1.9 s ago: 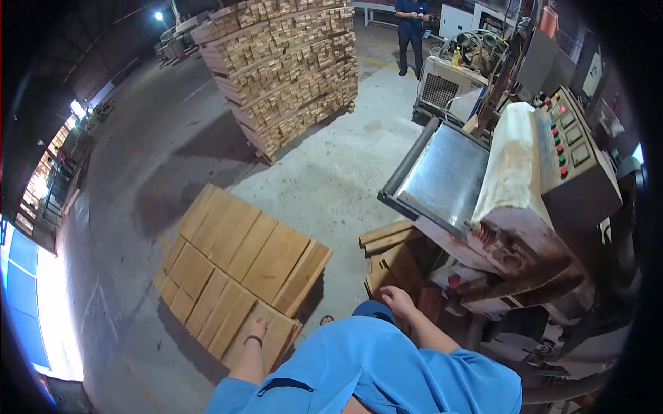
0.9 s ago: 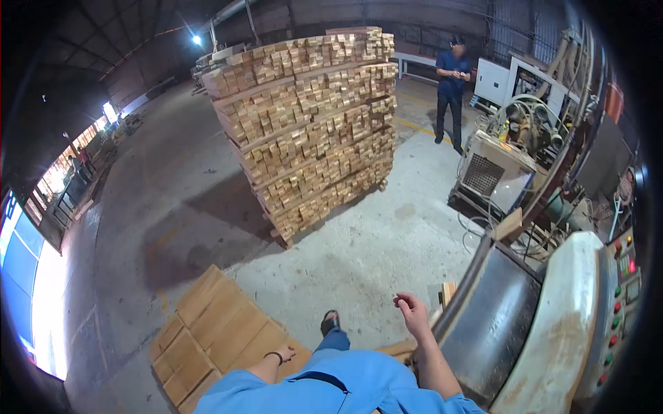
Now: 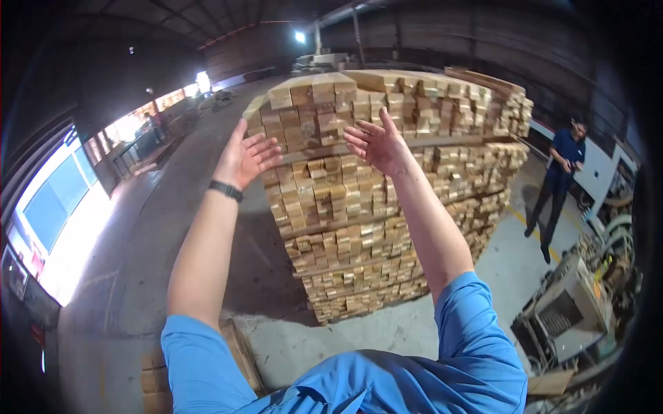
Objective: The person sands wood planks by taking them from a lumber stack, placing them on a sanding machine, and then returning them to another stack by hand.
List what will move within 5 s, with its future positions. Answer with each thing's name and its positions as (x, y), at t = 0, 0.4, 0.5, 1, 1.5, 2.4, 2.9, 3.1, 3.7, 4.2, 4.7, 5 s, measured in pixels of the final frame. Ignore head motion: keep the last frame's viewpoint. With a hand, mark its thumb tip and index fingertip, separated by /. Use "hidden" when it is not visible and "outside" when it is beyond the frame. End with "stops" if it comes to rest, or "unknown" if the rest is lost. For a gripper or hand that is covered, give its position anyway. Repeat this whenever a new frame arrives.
light wooden plank with knot: (290, 89) (296, 81) (297, 81) (301, 94) (302, 140) hidden outside outside hidden outside stops
light wooden plank: (307, 87) (311, 79) (311, 79) (322, 92) (325, 131) hidden hidden outside hidden hidden hidden hidden
light wooden plank: (325, 85) (326, 78) (327, 78) (342, 91) (350, 130) hidden hidden outside hidden hidden hidden hidden
light wooden plank: (343, 84) (344, 78) (344, 78) (363, 92) (371, 124) hidden hidden hidden hidden hidden hidden hidden
left hand: (242, 120)/(265, 137) (277, 78)/(284, 93) (280, 82)/(285, 94) (287, 126)/(303, 133) (312, 191)/(320, 187) outside outside outside outside outside outside outside
right hand: (385, 110)/(358, 124) (357, 72)/(334, 89) (353, 74)/(335, 87) (387, 120)/(366, 129) (408, 190)/(377, 182) outside outside outside outside outside outside outside

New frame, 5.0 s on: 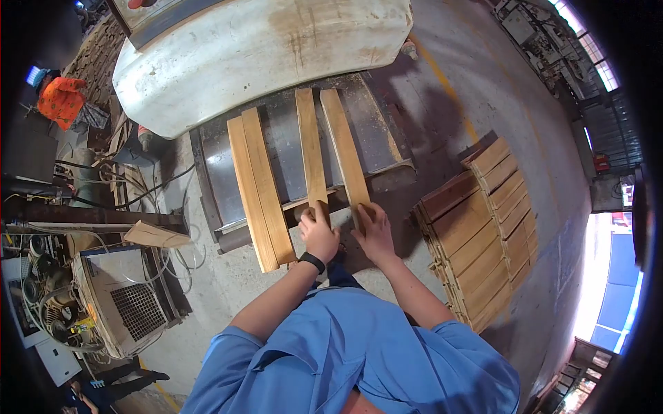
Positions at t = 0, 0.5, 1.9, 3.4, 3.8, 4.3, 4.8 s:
light wooden plank with knot: (249, 194) (249, 194) (249, 194) (253, 191) (252, 191) (255, 203) (239, 202)
light wooden plank: (266, 186) (266, 186) (266, 186) (266, 186) (265, 186) (281, 191) (274, 179)
light wooden plank: (312, 155) (319, 159) (281, 175) (272, 109) stops
light wooden plank: (347, 155) (345, 157) (317, 110) (296, 90) (296, 90) hidden hidden
left hand: (333, 228)/(311, 202) (341, 223)/(335, 215) (275, 225)/(294, 211) (253, 242)/(249, 242) (265, 243)/(264, 248) (238, 249)/(268, 249) (224, 252)/(255, 246)
right hand: (357, 233)/(361, 206) (363, 236)/(363, 211) (333, 160)/(329, 140) (282, 211)/(294, 199) (278, 242)/(288, 236) (297, 245)/(310, 235) (309, 248)/(312, 221)

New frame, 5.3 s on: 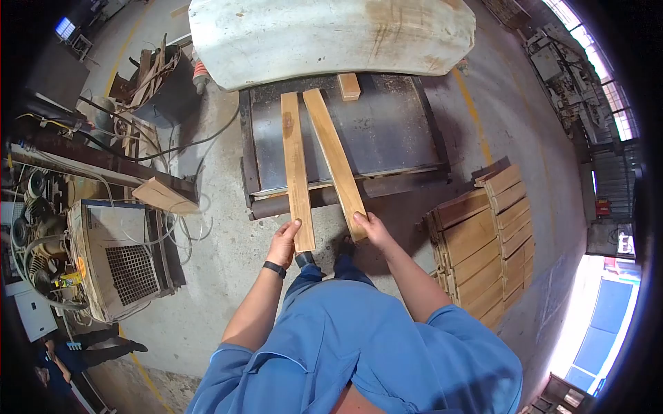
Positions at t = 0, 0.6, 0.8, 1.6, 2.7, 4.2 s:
light wooden plank with knot: (296, 171) (304, 162) (308, 161) (308, 121) (301, 84) hidden
light wooden plank: (336, 161) (357, 151) (352, 146) (341, 121) (321, 79) hidden
left hand: (296, 220)/(301, 219) (312, 214)/(307, 205) (317, 215)/(311, 207) (321, 185)/(321, 156) (308, 110)/(317, 97) outside
right hand: (354, 213)/(356, 217) (375, 219)/(383, 202) (365, 229)/(373, 200) (353, 181)/(348, 157) (324, 112)/(327, 93) unknown

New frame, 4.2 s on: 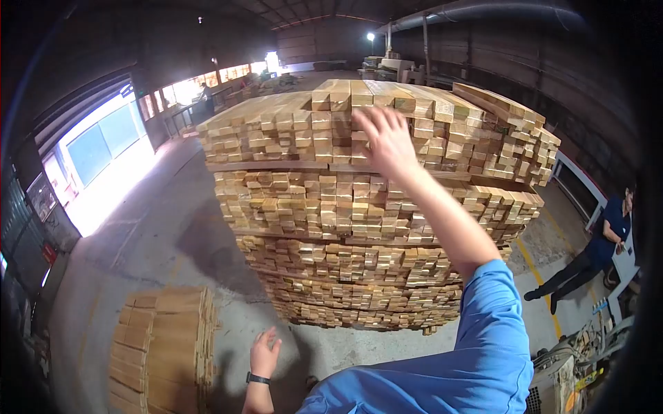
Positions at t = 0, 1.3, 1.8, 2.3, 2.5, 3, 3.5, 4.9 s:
wooden plank with white-streaked edge: (359, 91) (347, 79) (347, 88) (360, 126) (363, 142) (283, 149) outside hidden
wooden plank with white-streaked edge: (379, 92) hidden (364, 88) (383, 128) (386, 142) (312, 134) outside outside
light wooden plank: (399, 94) hidden (374, 87) (399, 126) (405, 141) (331, 119) (172, 411) hidden
left hand: (279, 342)/(274, 330) (279, 187)/(296, 183) (316, 99)/(364, 120) (365, 165)/(372, 156) (365, 190)/(361, 175) (311, 261)/(282, 232) outside outside
right hand: (360, 146)/(357, 112) (363, 94)/(366, 63) (367, 134)/(365, 98) (392, 172)/(415, 143) (400, 187)/(401, 182) (348, 239)/(343, 217) outside/(213, 407) outside

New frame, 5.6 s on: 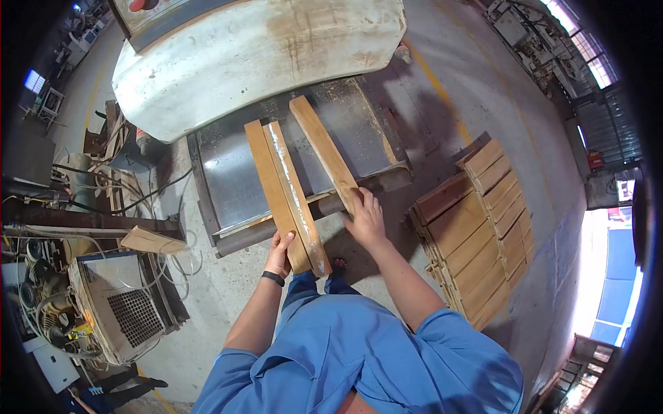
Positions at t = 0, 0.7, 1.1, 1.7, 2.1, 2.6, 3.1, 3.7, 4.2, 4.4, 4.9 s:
wooden plank with white-streaked edge: (276, 195) (273, 193) (273, 195) (259, 208) (258, 210) (255, 208) (251, 199) (252, 200) (263, 180) (261, 170) (255, 141)
wooden plank with white-streaked edge: (296, 197) (298, 197) (300, 197) (303, 188) (313, 166) (304, 171) (291, 144) (282, 123) (273, 109) stops
light wooden plank: (326, 153) (309, 128) (303, 113) stops
left hand: (292, 234)/(290, 226) (290, 234)/(288, 227) (290, 233)/(288, 225) (258, 246)/(279, 240) (261, 250)/(268, 246) (277, 255)/(259, 245) (262, 263)/(242, 251) (254, 243)/(258, 238) (286, 243)/(268, 229) (291, 249)/(287, 226) (267, 184)/(265, 173)
right hand: (350, 222)/(353, 191) (326, 164)/(317, 136) (325, 243)/(315, 249) (332, 241)/(330, 239) (349, 232)/(351, 211) (346, 242)/(334, 221) (303, 186)/(293, 170) (274, 168)/(271, 146) (303, 257)/(288, 231) (297, 229)/(290, 200) (352, 224)/(350, 211)

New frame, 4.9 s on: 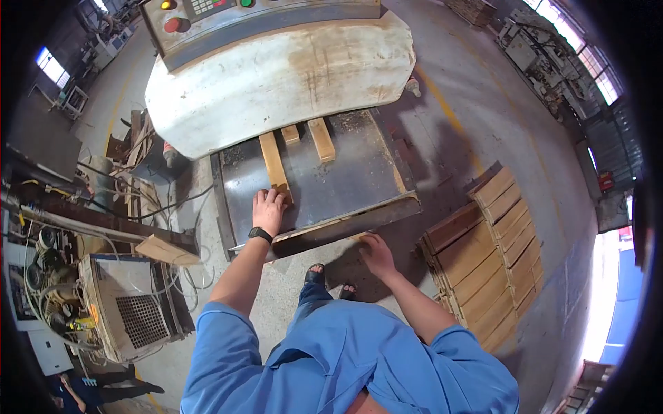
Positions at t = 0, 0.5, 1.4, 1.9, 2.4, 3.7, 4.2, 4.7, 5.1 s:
wooden plank with white-streaked edge: (275, 166) (271, 154) (268, 138) hidden hidden hidden hidden hidden hidden
light wooden plank: (321, 140) (319, 135) (318, 126) hidden hidden hidden hidden hidden hidden
left hand: (284, 206)/(282, 196) (278, 185)/(275, 177) (277, 160)/(277, 150) (398, 306)/(409, 305) outside outside outside unknown
right hand: (361, 249)/(360, 236) (322, 150)/(324, 149) (370, 202)/(371, 195) (397, 381)/(403, 377) unknown

